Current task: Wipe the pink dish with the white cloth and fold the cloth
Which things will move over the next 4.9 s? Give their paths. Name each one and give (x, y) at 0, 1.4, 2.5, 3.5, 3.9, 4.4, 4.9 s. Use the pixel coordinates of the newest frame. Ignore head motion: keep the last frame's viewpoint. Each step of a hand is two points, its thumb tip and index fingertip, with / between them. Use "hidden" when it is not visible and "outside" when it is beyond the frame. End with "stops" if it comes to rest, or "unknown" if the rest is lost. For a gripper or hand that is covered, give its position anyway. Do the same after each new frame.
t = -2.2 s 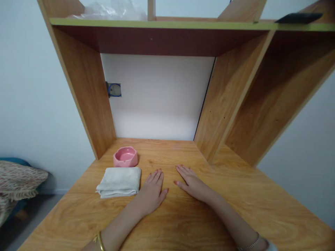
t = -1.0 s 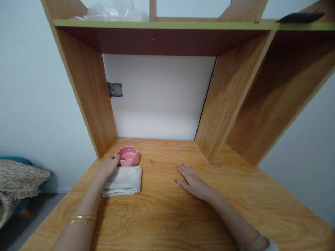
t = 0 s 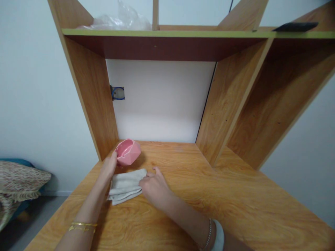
pink dish: (128, 152) (163, 175) (157, 172) (163, 176) (167, 176) (166, 176) (169, 168)
white cloth: (127, 186) (180, 169) (184, 168) (174, 175) (178, 176) stops
left hand: (115, 152)/(121, 164) (154, 165)/(151, 172) (150, 161)/(147, 168) (163, 173)/(157, 167) (164, 177)/(163, 167) (166, 177)/(164, 164) (168, 176)/(159, 156)
right hand: (144, 187)/(143, 191) (181, 164)/(177, 162) (189, 157)/(186, 155) (170, 176)/(177, 159) (175, 170)/(180, 153) (175, 171)/(179, 152) (179, 169)/(184, 154)

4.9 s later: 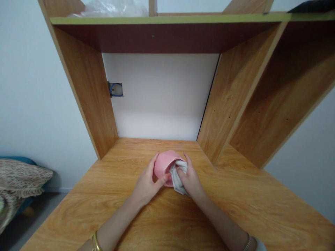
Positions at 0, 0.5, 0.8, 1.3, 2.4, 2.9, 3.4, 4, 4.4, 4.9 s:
pink dish: (168, 167) (168, 167) (169, 172) (167, 175) (166, 175) (168, 172) (168, 172) (167, 175) (167, 178) (168, 182)
white cloth: (178, 176) (179, 177) (182, 179) (181, 180) (178, 183) (179, 181) (179, 181) (179, 183) (179, 184) (178, 180)
left hand: (167, 175)/(158, 155) (173, 182)/(162, 161) (170, 183)/(163, 162) (165, 184)/(161, 163) (165, 178)/(160, 160) (168, 179)/(159, 158) (169, 180)/(159, 158) (165, 180)/(159, 158) (164, 180)/(159, 160) (164, 185)/(165, 165)
right hand: (178, 168)/(184, 153) (176, 169)/(185, 154) (179, 168)/(186, 153) (178, 169)/(183, 151) (179, 174)/(180, 155) (182, 172)/(183, 154) (181, 172)/(183, 155) (178, 171)/(183, 153) (176, 174)/(181, 153) (176, 173)/(175, 149)

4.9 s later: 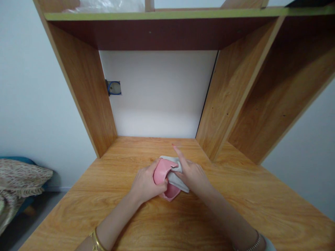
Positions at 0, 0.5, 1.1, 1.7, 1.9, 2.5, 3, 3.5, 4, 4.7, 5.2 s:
pink dish: (166, 178) (166, 178) (167, 173) (169, 166) (168, 167) (166, 175) (167, 173) (170, 166) (169, 167) (169, 178) (168, 175)
left hand: (163, 181)/(164, 162) (164, 180)/(163, 159) (164, 175)/(159, 155) (170, 179)/(158, 152) (167, 180)/(159, 152) (165, 182)/(162, 156) (165, 178)/(163, 155) (173, 183)/(157, 152) (168, 182)/(160, 152) (168, 187)/(165, 158) (168, 179)/(160, 153)
right hand: (175, 170)/(174, 147) (172, 174)/(177, 150) (178, 168)/(182, 149) (177, 165)/(182, 152) (176, 166)/(180, 152) (179, 171)/(179, 148) (182, 171)/(182, 147) (180, 165)/(185, 149) (177, 168)/(180, 149) (178, 168)/(180, 146) (180, 170)/(179, 148)

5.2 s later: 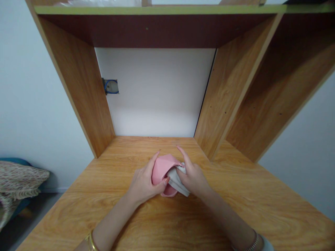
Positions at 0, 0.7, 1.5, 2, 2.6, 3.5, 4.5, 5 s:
pink dish: (166, 174) (168, 164) (166, 177) (170, 163) (167, 172) (167, 168) (166, 179) (166, 175)
left hand: (166, 179)/(158, 153) (170, 179)/(154, 152) (163, 184)/(159, 156) (174, 183)/(155, 152) (167, 179)/(158, 156) (167, 174)/(154, 153) (163, 182)/(161, 155) (163, 174)/(156, 152)

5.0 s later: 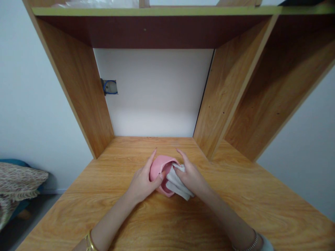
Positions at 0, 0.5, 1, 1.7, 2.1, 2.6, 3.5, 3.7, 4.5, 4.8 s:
pink dish: (164, 175) (166, 163) (166, 171) (165, 183) (164, 173) (166, 165) (166, 177) (165, 179) (149, 159) (155, 156)
white cloth: (178, 183) (177, 181) (179, 183) (178, 187) (177, 182) (177, 181) (179, 186) (178, 185) (171, 183) (171, 187)
left hand: (162, 173)/(155, 152) (170, 176)/(153, 153) (168, 179)/(158, 155) (163, 184)/(162, 163) (163, 173)/(154, 152) (168, 176)/(156, 154) (165, 180)/(159, 157) (164, 180)/(160, 158) (140, 157)/(143, 165) (148, 157)/(148, 159)
right hand: (177, 168)/(176, 150) (175, 165)/(177, 153) (175, 167)/(181, 150) (175, 173)/(172, 152) (177, 166)/(177, 150) (175, 165)/(178, 152) (173, 169)/(176, 151) (173, 169)/(176, 150) (166, 170)/(173, 154) (169, 165)/(172, 152)

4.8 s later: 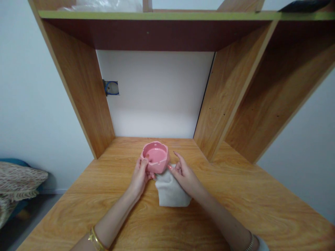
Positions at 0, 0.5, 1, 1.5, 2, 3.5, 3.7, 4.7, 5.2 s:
pink dish: (155, 157) (165, 160) (192, 155) (200, 157) (199, 158) stops
white cloth: (172, 188) (173, 187) (173, 187) (173, 187) (173, 187) (191, 177) (192, 175) (187, 179) (165, 178)
left hand: (149, 157)/(149, 160) (162, 165)/(152, 156) (160, 170)/(162, 168) (156, 167)/(159, 170) (154, 166)/(157, 170) (157, 187)/(165, 175) (155, 184)/(165, 177) (153, 177)/(161, 173) (145, 172)/(152, 174)
right hand: (170, 166)/(173, 153) (174, 163)/(174, 154) (203, 154)/(201, 146) (211, 154)/(210, 148) (209, 154)/(207, 151) (201, 164)/(202, 166) (202, 160)/(205, 160) (198, 164)/(199, 166) (167, 160)/(167, 162)

